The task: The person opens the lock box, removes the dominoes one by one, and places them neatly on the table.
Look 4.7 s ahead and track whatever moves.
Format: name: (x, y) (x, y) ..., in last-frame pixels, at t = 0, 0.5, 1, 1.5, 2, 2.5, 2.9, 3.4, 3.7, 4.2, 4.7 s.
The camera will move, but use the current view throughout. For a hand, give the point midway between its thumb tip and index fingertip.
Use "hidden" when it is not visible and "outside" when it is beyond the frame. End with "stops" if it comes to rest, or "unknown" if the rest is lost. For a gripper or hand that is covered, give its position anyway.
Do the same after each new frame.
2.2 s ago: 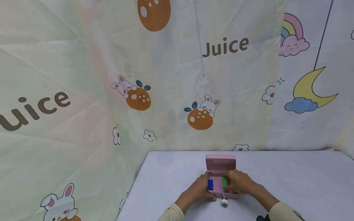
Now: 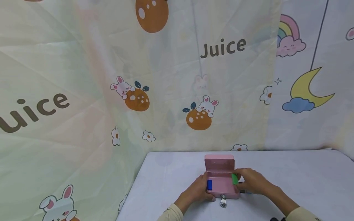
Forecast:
green domino: (235, 179) (238, 179) (244, 178) (250, 177) (255, 180) (255, 185) (255, 186) stops
right hand: (235, 183) (239, 183) (245, 183) (250, 181) (255, 184) (256, 189) (256, 190) (257, 191) (256, 189) (245, 185) (229, 183)

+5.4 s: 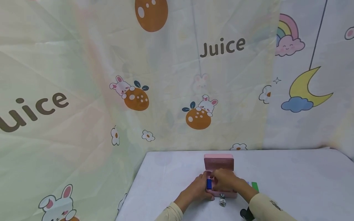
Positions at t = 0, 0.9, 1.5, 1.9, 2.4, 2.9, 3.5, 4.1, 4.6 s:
dark blue domino: (209, 184) (209, 184) (209, 183) (209, 182) (210, 180) (214, 179) (221, 178) (228, 179) (232, 179)
right hand: (213, 186) (209, 186) (209, 186) (209, 185) (209, 185) (214, 183) (221, 182) (227, 182) (232, 183)

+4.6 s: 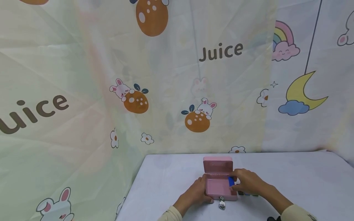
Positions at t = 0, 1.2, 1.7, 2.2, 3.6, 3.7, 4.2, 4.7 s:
dark blue domino: (231, 181) (241, 184) (245, 186) (252, 187) (259, 189) stops
right hand: (231, 186) (241, 188) (246, 190) (252, 192) (260, 194) stops

